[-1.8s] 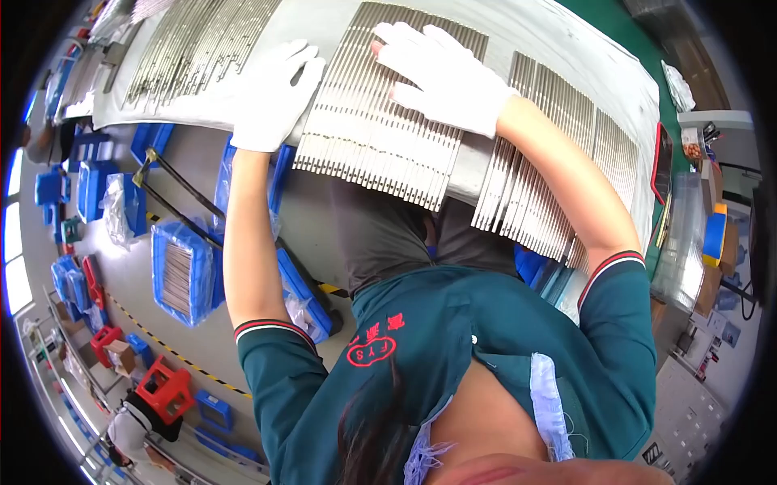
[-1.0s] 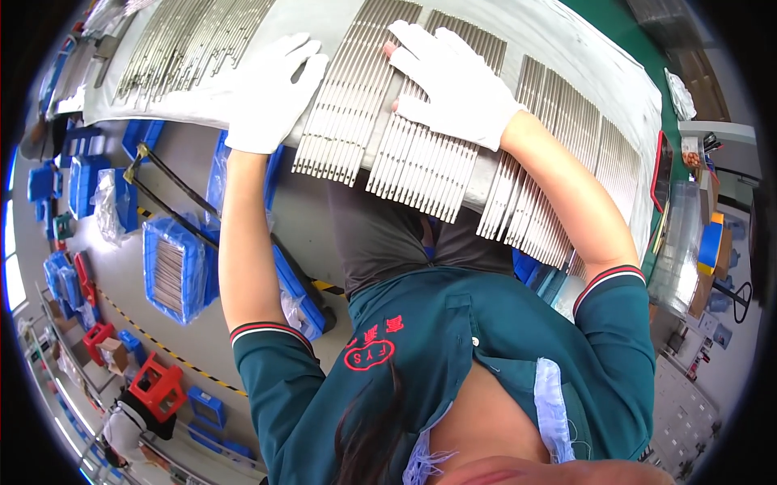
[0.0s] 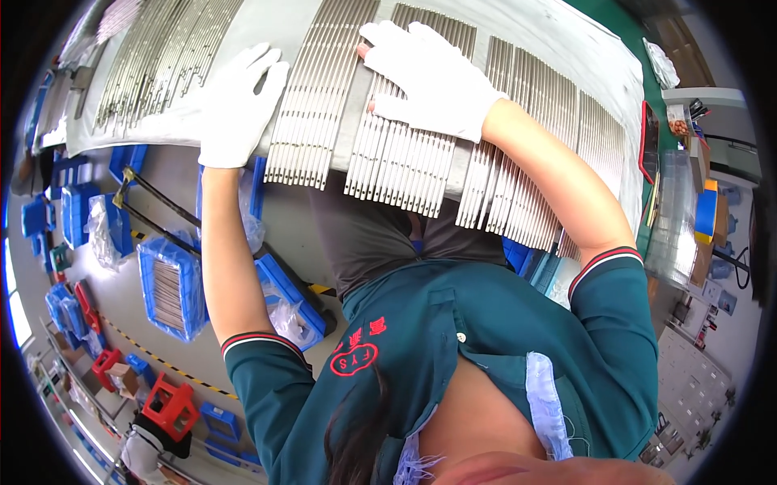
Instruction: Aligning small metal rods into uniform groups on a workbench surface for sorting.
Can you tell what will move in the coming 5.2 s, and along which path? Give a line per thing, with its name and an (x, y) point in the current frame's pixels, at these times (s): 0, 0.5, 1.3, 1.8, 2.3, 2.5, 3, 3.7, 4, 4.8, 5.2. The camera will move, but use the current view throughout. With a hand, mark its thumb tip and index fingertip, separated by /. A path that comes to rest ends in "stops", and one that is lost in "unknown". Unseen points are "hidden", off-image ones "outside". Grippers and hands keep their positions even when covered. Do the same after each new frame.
wide row of metal rods: (410, 121) (447, 128) (480, 117) (480, 117) (480, 117) (480, 117) (480, 117) (477, 118) (467, 114) (487, 125) (480, 124)
narrow group of metal rods: (316, 91) (316, 91) (332, 97) (342, 99) (344, 97) (342, 99) (355, 95) (336, 82) (335, 78) hidden hidden
left hand: (279, 71)/(269, 55) (286, 73)/(276, 52) (230, 59)/(208, 43) (237, 59)/(216, 42) (241, 62)/(224, 40) (240, 63)/(226, 41) (241, 60)/(227, 40) (243, 63)/(230, 49) (339, 76)/(313, 35) (430, 228)/(435, 192) (373, 253)/(380, 235)
right hand: (368, 102)/(361, 45) (422, 112)/(404, 59) (273, 103)/(254, 60) (289, 106)/(274, 65) (287, 103)/(271, 63) (284, 106)/(270, 66) (308, 104)/(293, 63) (514, 206)/(522, 152) (549, 184)/(556, 140) (454, 248)/(451, 203) (319, 464)/(286, 460)

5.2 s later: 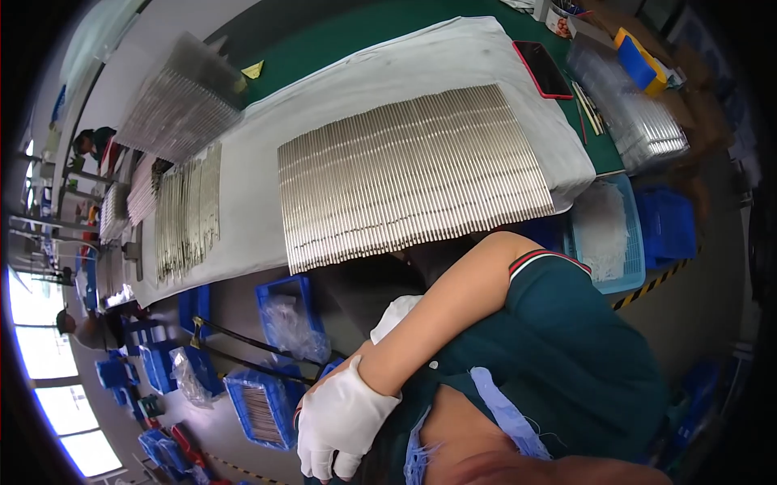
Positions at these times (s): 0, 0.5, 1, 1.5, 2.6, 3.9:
left hand: (379, 311)/(377, 295) (373, 315)/(367, 301) (363, 299)/(358, 284) (375, 311)/(368, 299) (460, 255)/(437, 202) (412, 267)/(380, 210)
right hand: (346, 476)/(325, 480) (368, 484)/(348, 477) outside (379, 390)/(338, 375) (473, 259)/(455, 206) (446, 267)/(427, 213)

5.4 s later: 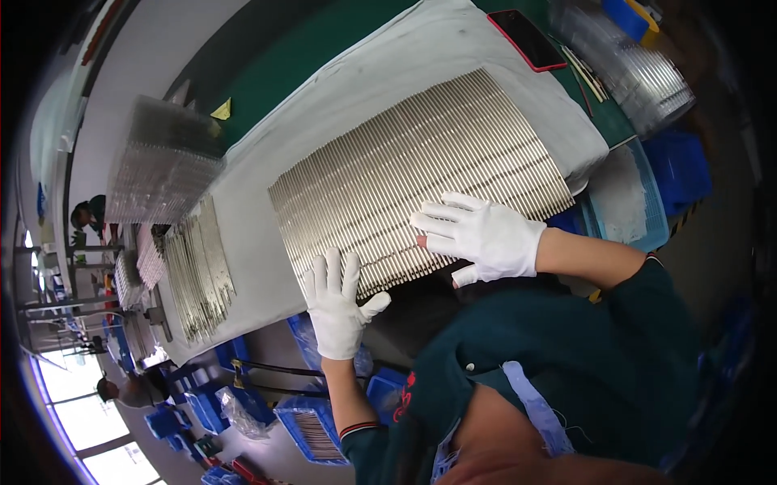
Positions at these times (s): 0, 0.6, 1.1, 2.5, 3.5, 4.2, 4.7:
wide row of metal rods: (410, 182) (406, 187) (411, 187) (409, 191) (394, 199) (410, 191) (405, 192)
left hand: (392, 294)/(351, 253) (487, 250)/(457, 201) (395, 289)/(346, 259) (399, 296)/(356, 267) (372, 307)/(331, 261) (378, 294)/(334, 256) (403, 286)/(369, 241)
right hand: (454, 282)/(423, 238) (494, 254)/(476, 197) (526, 172)/(517, 107) (496, 250)/(472, 190) (509, 200)/(491, 135) (514, 156)/(485, 117) (466, 207)/(431, 177)

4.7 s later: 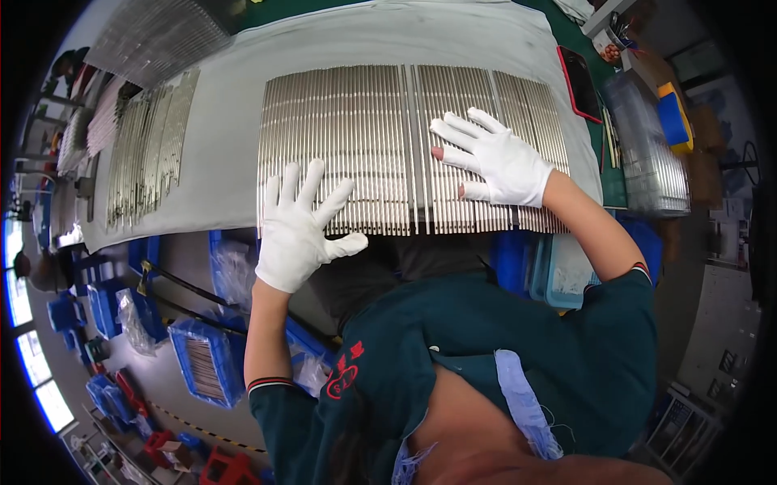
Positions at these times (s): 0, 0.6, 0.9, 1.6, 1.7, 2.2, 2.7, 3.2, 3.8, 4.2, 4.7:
wide row of metal rods: (410, 148) (442, 148) (445, 150) (440, 147) (439, 149) (434, 149) (418, 147) (416, 148) (409, 147) (402, 149) (402, 141)
dark rectangular block: hidden hidden hidden hidden hidden (631, 61) (498, 146) (491, 151) (525, 124) (604, 95) (616, 102)
left hand: (363, 239)/(350, 179) (358, 199)/(334, 141) (332, 166)/(313, 132) (395, 232)/(374, 173) (395, 233)/(374, 173) (403, 234)/(380, 175) (404, 231)/(388, 184) (320, 277)/(308, 254) (284, 185)/(286, 167) (294, 172)/(307, 157) (272, 177)/(283, 161)
right hand: (458, 190)/(438, 147) (482, 221)/(474, 172) (468, 227)/(461, 177) (480, 207)/(478, 153) (536, 136)/(547, 88) (631, 74)/(638, 58) (503, 164)/(504, 113) (498, 177)/(483, 120) (528, 151)/(525, 99) (596, 103)/(612, 91) (606, 109)/(624, 99)

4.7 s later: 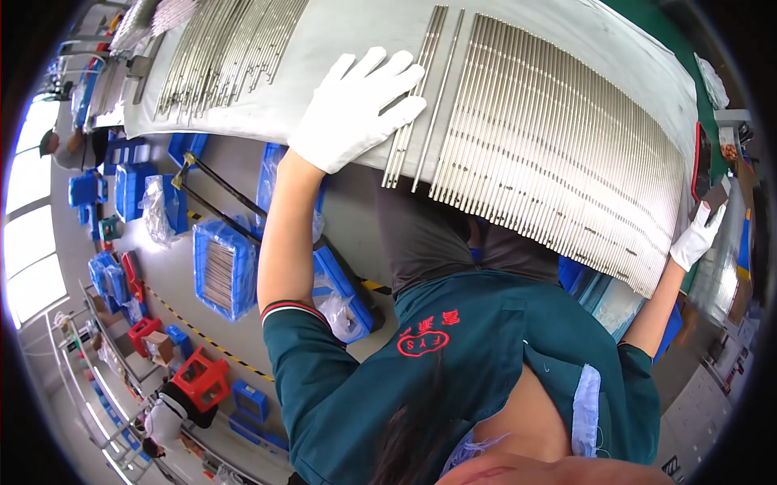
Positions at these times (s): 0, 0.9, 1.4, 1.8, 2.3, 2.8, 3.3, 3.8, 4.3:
wide row of metal rods: (559, 143) (559, 143) (552, 144) (551, 145) (580, 156) stops
narrow group of metal rods: (415, 97) (424, 99) (438, 104) (436, 106) (433, 102) (416, 92) (416, 97) (422, 98) (417, 87)
left hand: (396, 114)/(417, 101) (409, 118)/(428, 105) (433, 131)/(460, 115) (434, 129)/(455, 118) (416, 124)/(439, 107) (438, 132)/(467, 117) (402, 129)/(436, 116) (427, 138)/(460, 130) (467, 149)/(497, 140)

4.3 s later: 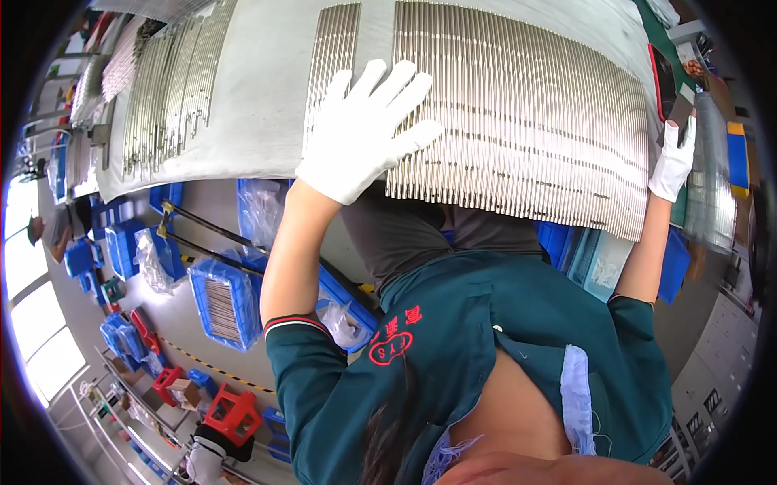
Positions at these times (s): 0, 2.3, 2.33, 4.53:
narrow group of metal rods: (331, 91) (355, 98) (345, 98) (345, 98)
small bunch of metal rods: hidden (191, 108) (191, 108) (205, 47)
left hand: (401, 134)/(428, 117) (379, 170)/(355, 152) (365, 180)/(340, 164) (248, 51)/(228, 48)

